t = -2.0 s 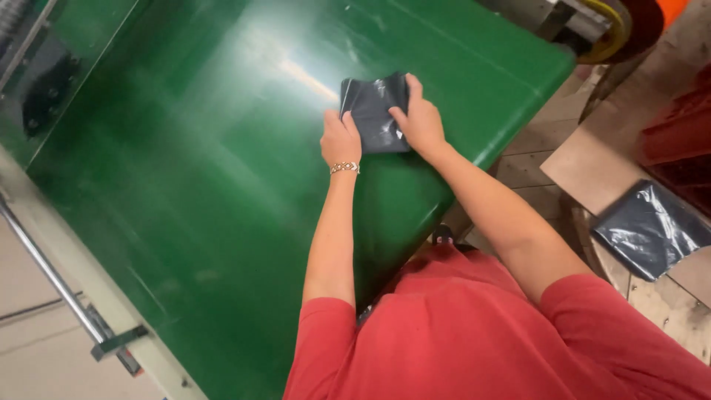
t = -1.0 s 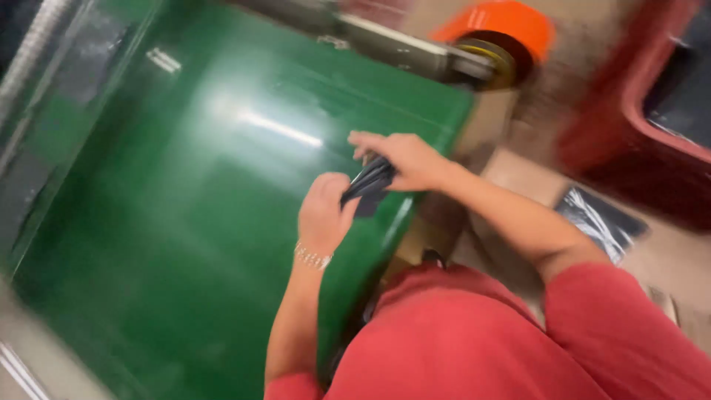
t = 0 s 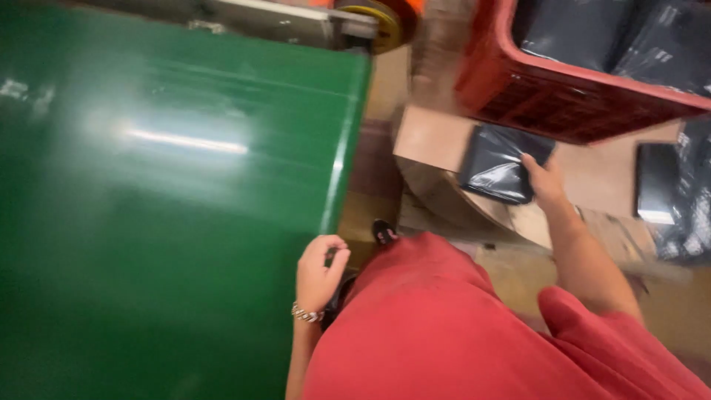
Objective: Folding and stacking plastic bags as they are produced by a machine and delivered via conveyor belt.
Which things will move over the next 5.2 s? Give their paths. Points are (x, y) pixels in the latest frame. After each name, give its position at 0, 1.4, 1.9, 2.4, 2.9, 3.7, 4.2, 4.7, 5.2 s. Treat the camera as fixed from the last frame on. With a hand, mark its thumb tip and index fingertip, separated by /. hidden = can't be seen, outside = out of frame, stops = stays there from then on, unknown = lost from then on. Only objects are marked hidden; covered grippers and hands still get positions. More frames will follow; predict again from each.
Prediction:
left hand: (346, 248)/(344, 245) outside outside outside outside outside outside outside outside
right hand: (524, 150)/(529, 146) outside/(240, 393) outside (131, 370)/(122, 358) (124, 341)/(93, 326) (184, 380)/outside outside outside/(147, 382) outside

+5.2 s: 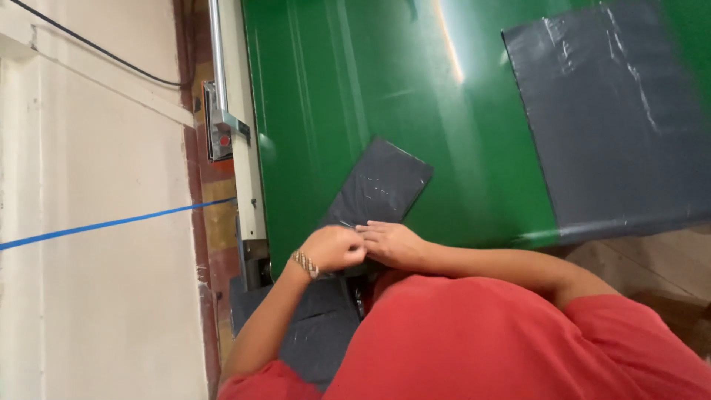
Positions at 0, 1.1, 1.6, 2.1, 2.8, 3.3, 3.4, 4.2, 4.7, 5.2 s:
black plastic bag: (375, 194) (390, 190) stops
black plastic bag: (609, 122) (609, 138) (683, 135) (593, 94) (586, 85) (576, 89) (585, 84) (614, 111) (635, 97) (648, 98)
left hand: (367, 252)/(360, 251) (506, 190)/(503, 156) (634, 235)/(637, 202) (518, 66)/(523, 74) (536, 82)/(547, 73) (531, 65)/(518, 37) (566, 65)/(558, 48) (492, 98)/(515, 102) (549, 170)/(546, 138) (554, 155)/(544, 154)
right hand: (362, 253)/(358, 246) (621, 241)/(580, 228) (695, 243)/(682, 244) (655, 38)/(663, 19) (627, 25)/(657, 1) (609, 37)/(641, 19) (613, 36)/(637, 22) (689, 110)/(692, 103) (693, 129)/(690, 110) (595, 162)/(594, 129)

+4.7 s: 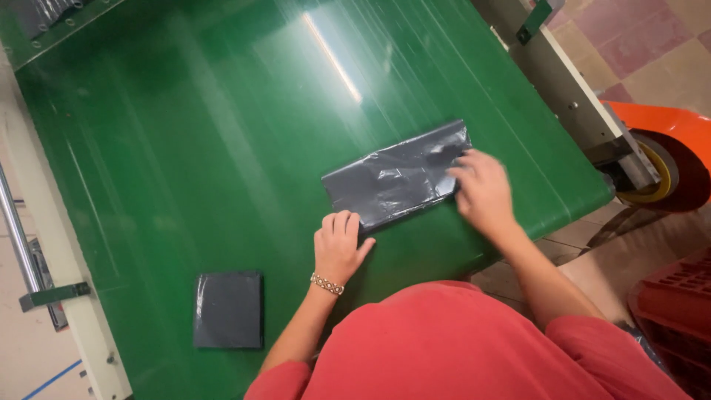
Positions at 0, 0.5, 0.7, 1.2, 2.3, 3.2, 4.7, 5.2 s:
black plastic bag: (228, 310) (228, 310) (228, 310) (228, 310) (242, 300) (297, 336) hidden hidden
black plastic bag: (398, 178) (407, 177) (414, 193) (430, 185) (239, 295) (299, 329) (631, 373) (613, 361)
left hand: (373, 241)/(356, 215) (367, 230)/(361, 229) (398, 258)/(390, 254) (399, 168)/(384, 177) (209, 302)/(195, 305) (294, 336)/(283, 329) (476, 331)/(472, 333) (486, 335)/(482, 336)
right hand: (465, 183)/(452, 171) (403, 227)/(385, 204) (397, 255)/(385, 241) (452, 199)/(446, 199) (257, 300)/(263, 283) (303, 347)/(307, 301) (616, 359)/(683, 380) (667, 367)/(691, 382)

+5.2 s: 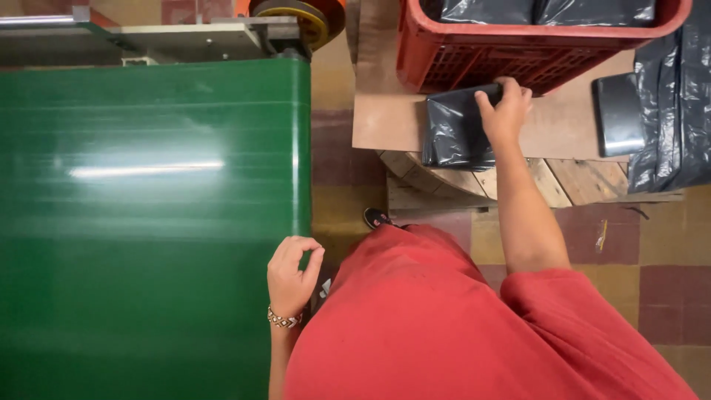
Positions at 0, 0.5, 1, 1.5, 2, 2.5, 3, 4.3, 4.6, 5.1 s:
black plastic bag: hidden hidden hidden hidden hidden outside outside (105, 260) (42, 308) (157, 244)
left hand: (321, 246)/(319, 249) (324, 249)/(323, 253) (326, 249)/(324, 253) (337, 250)/(335, 252) (309, 271)/(307, 273) (287, 304)/(280, 305) (297, 302)/(274, 308) (253, 276)/(247, 268) (228, 325)/(228, 336) (126, 290)/(135, 295)
right hand: (479, 93)/(497, 82) (502, 110)/(509, 106) (503, 114)/(508, 105) (423, 151)/(437, 111) (426, 142)/(441, 101) (293, 199)/(285, 186) (251, 199)/(234, 175) (209, 145)/(189, 124) (227, 162)/(224, 161) (140, 177)/(140, 159)

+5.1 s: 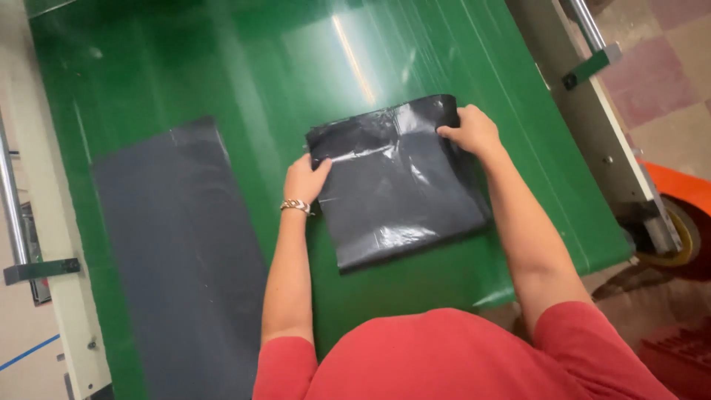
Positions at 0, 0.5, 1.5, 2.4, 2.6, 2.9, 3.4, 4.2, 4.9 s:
black plastic bag: (394, 183) (395, 189) (404, 221) (420, 223) (425, 230) (434, 219) stops
black plastic bag: (183, 264) (183, 264) (183, 264) (183, 264) (183, 264) (183, 264) (183, 264) (191, 280) (152, 287)
left hand: (329, 161)/(320, 165) (328, 168)/(307, 157) (342, 224)/(316, 211) (396, 282)/(388, 276) (403, 228)/(402, 243) (409, 212)/(388, 216) (386, 320)/(355, 279) (248, 383)/(227, 362) outside
right hand: (440, 133)/(454, 124) (422, 132)/(434, 104) (462, 234)/(459, 213) (395, 275)/(385, 260) (420, 271)/(421, 276) (449, 234)/(441, 227) (407, 296)/(407, 276) (258, 369)/(259, 355) (257, 372)/(255, 356)

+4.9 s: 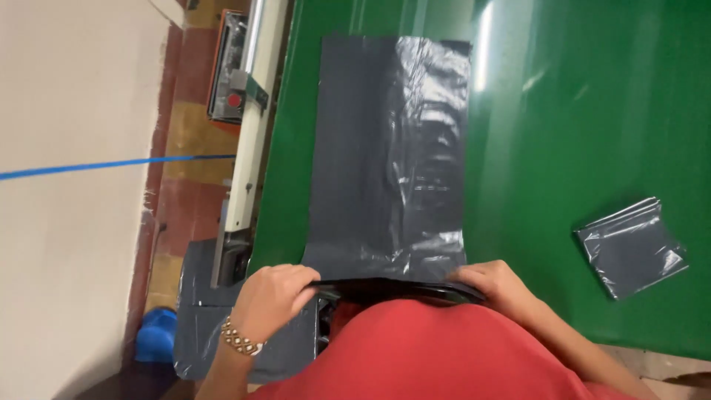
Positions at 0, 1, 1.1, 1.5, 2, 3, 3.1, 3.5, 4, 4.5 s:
black plastic bag: (389, 172) (394, 159) (394, 160) (387, 155) (390, 184) (391, 192) (389, 191) (392, 194) (386, 194) (421, 221)
left hand: (314, 289)/(315, 281) (335, 95)/(319, 87) (334, 109)/(312, 100) (431, 194)/(420, 166) (294, 158)/(334, 144) (327, 217)/(313, 190) (326, 215)/(312, 189) (332, 212)/(322, 188) (355, 230)/(342, 183) (390, 262)/(383, 255)
right hand: (448, 301)/(445, 286) (450, 95)/(462, 83) (442, 104)/(460, 75) (435, 99)/(451, 87) (456, 204)/(452, 201) (447, 240)/(469, 204) (449, 236)/(462, 204) (452, 230)/(455, 206) (408, 207)/(431, 163) (381, 271)/(377, 260)

